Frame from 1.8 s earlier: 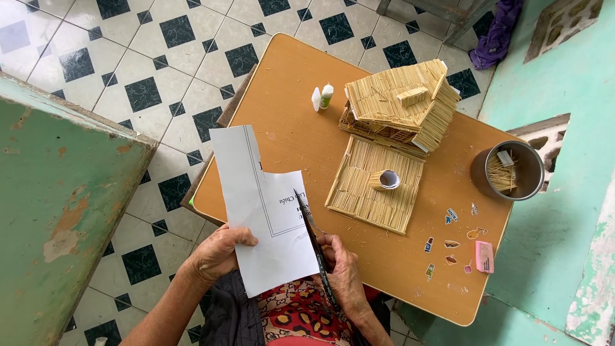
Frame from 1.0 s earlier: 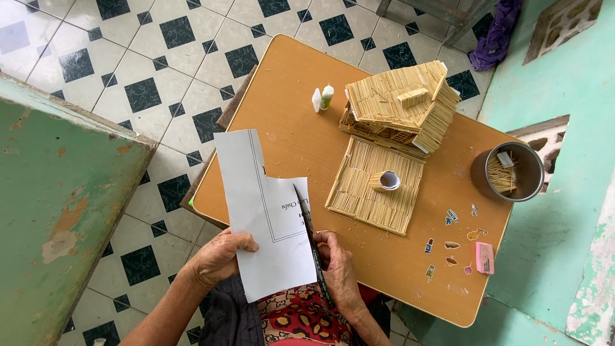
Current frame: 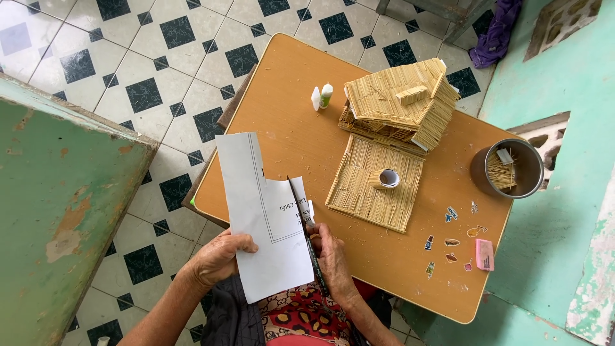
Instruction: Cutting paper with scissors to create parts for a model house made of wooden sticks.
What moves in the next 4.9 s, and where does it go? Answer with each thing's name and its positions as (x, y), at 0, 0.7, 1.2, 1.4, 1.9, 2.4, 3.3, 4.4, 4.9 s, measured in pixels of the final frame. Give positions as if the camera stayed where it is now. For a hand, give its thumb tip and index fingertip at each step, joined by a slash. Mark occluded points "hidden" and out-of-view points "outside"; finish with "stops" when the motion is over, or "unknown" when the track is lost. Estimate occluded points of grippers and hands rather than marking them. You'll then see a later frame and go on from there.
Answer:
black scissors: (307, 238) (302, 237) (371, 226) (380, 212) (369, 193) (357, 179) (331, 247) (317, 236) (316, 237)
white printed paper sheet: (261, 226) (227, 208) (271, 201) (289, 215) (291, 220) (280, 176) (252, 165) (258, 175) (254, 179)
left hand: (256, 247)/(249, 237) (224, 233)/(227, 216) (259, 223)/(265, 201) (271, 227)/(273, 232) (266, 209)/(300, 199) (312, 263)/(315, 195) (272, 187)/(290, 181) (275, 197)/(291, 189) (273, 198)/(285, 190)
right hand: (306, 247)/(307, 230) (293, 251)/(297, 233) (350, 243)/(360, 221) (357, 227)/(370, 202) (338, 207)/(357, 186) (321, 184)/(345, 171) (319, 268)/(324, 233) (301, 255)/(306, 218) (299, 255)/(305, 218)

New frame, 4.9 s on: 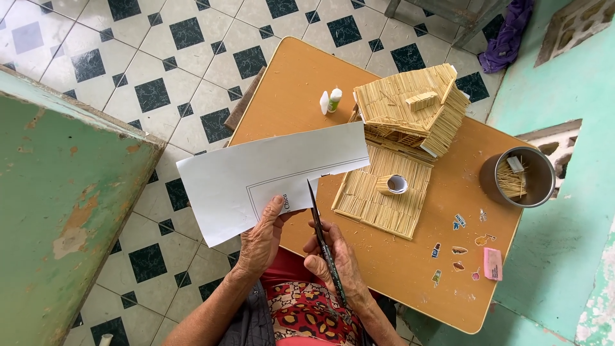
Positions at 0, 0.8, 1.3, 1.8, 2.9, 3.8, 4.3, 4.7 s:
black scissors: (323, 242) (318, 241) (315, 238) (315, 236) (316, 234) (313, 232) stops
left hand: (279, 202)/(292, 194) (275, 203)/(281, 202) (272, 201)/(282, 198) (272, 200)/(281, 196) (273, 200)/(282, 194) (292, 208)/(293, 212) (291, 210)/(291, 216) (290, 211)/(291, 220)
right hand: (306, 261)/(311, 223) (299, 259)/(308, 224) (296, 251)/(307, 225) (297, 247)/(307, 226) (297, 244)/(308, 229) stops

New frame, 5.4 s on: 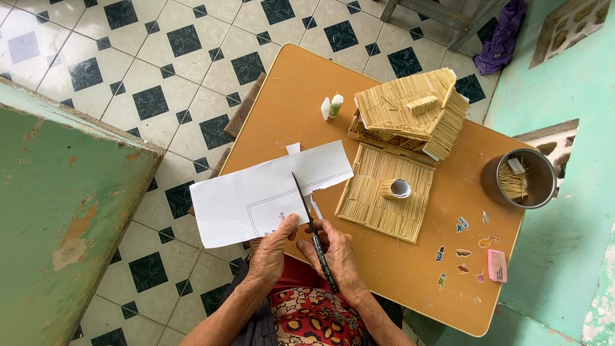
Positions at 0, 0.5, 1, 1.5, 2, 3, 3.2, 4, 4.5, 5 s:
black scissors: (313, 231) (313, 227) (312, 223) (312, 221) (309, 219) (308, 221) (310, 220) (308, 219) (321, 228) (382, 238)
white printed paper sheet: (258, 198) (256, 199) (250, 201) (252, 202) (250, 202) (247, 203) (248, 203) (250, 207) (225, 199) (329, 248)
left hand: (294, 219)/(291, 232) (296, 221)/(298, 220) (297, 221)/(295, 212) (298, 220)/(296, 214) (296, 221)/(299, 216) (293, 221)/(286, 211) (292, 226)/(295, 218) (293, 228)/(294, 221) (269, 234)/(241, 256) (305, 282)/(306, 270)
right hand: (296, 243)/(308, 229) (296, 238)/(310, 225) (298, 233)/(309, 220) (303, 232)/(310, 216) (297, 230)/(310, 212) (289, 236)/(305, 214) (291, 238)/(305, 212) (305, 237)/(303, 217) (308, 238)/(311, 222) (354, 251)/(373, 228)

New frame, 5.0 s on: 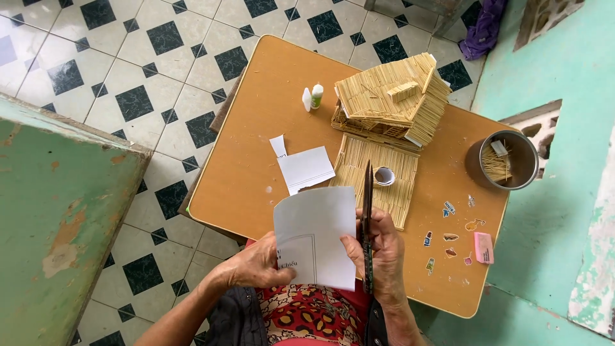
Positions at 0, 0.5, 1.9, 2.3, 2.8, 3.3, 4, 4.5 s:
black scissors: (367, 226) (460, 266) (473, 284) (466, 277) (470, 279) (499, 302) (455, 250) (446, 241)
white printed paper sheet: (315, 238) (398, 260) (414, 274) (411, 268) (414, 269) (446, 274) (423, 259) (422, 260)
small rectangular paper offcut: (308, 167) (308, 167) (276, 184) (252, 174) (198, 249) hidden hidden (188, 242)
green plastic bag: hidden hidden hidden hidden (204, 222) (214, 230) (226, 238) (204, 253)
left hand: (292, 273)/(294, 261) (321, 188)/(304, 144) (259, 180)/(259, 174) (232, 171)/(240, 168) (185, 240)/(195, 239) (222, 217)/(209, 194) (213, 210)/(202, 222) (168, 233)/(173, 234)
right hand: (341, 240)/(358, 216) (426, 269)/(447, 256) (441, 286)/(462, 277) (436, 278)/(455, 270) (436, 280)/(454, 271) (470, 293)/(494, 291) (441, 265)/(469, 249) (435, 255)/(462, 242)

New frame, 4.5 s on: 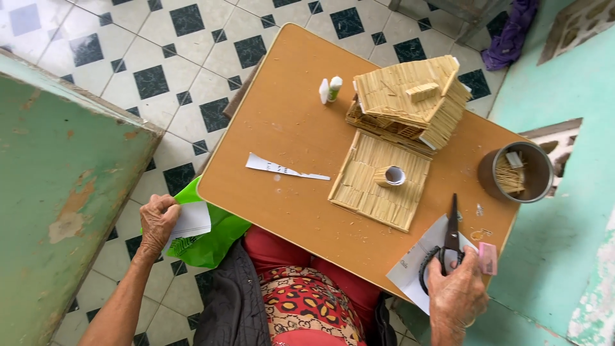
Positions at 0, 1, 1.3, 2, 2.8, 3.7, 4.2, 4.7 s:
small rectangular paper offcut: (192, 220) (174, 253) (183, 263) (215, 262) hidden hidden hidden hidden
green plastic bag: (207, 233) (199, 234) (194, 242) (177, 253) (207, 238) (187, 236) (172, 230) (175, 204)
left hand: (174, 209)/(179, 211) (152, 242)/(160, 247) (162, 256)/(167, 261) (144, 249)/(154, 265) (197, 224)/(186, 209) (164, 226)/(165, 226) (128, 221)/(132, 224) (142, 170)/(142, 173)
right hand: (437, 260)/(466, 250) (283, 264)/(283, 247) (190, 269)/(202, 243) (233, 251)/(231, 251) (202, 279)/(212, 289) (204, 231)/(213, 230) (213, 276)/(214, 235) (215, 241)/(217, 236)

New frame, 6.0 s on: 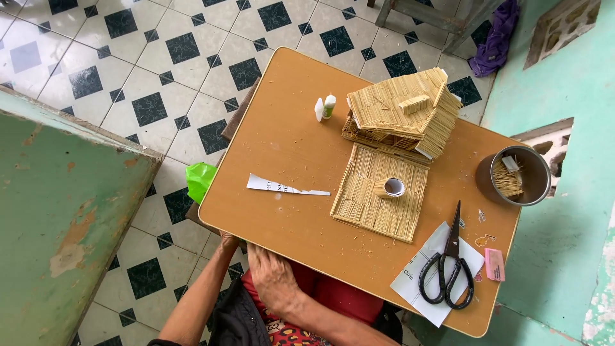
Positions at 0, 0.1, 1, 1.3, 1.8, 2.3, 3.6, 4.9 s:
black scissors: (450, 257) (450, 257) (450, 257) (450, 257) (450, 257) (449, 252) (456, 314) (332, 270)
white printed paper sheet: (434, 273) (434, 273) (434, 273) (434, 273) (434, 273) (434, 273) (362, 262) (296, 207)
thin tapered paper strip: (280, 188) (280, 188) (289, 251) (588, 297) hidden hidden hidden hidden
green plastic bag: (201, 182) (200, 183) (199, 198) stops
left hand: (207, 222)/(197, 213) (207, 217)/(197, 209) (178, 240)/(179, 232) (140, 222)/(136, 208) (237, 230)/(234, 212) (416, 268)/(430, 249) (332, 237)/(339, 235) (320, 247)/(346, 259)
right hand: (269, 264)/(252, 238) (251, 277)/(247, 267) (330, 263)/(327, 261) (590, 328)/(582, 324) (449, 273)/(473, 265) (443, 244)/(460, 254) (458, 310)/(442, 286) (331, 294)/(355, 277)

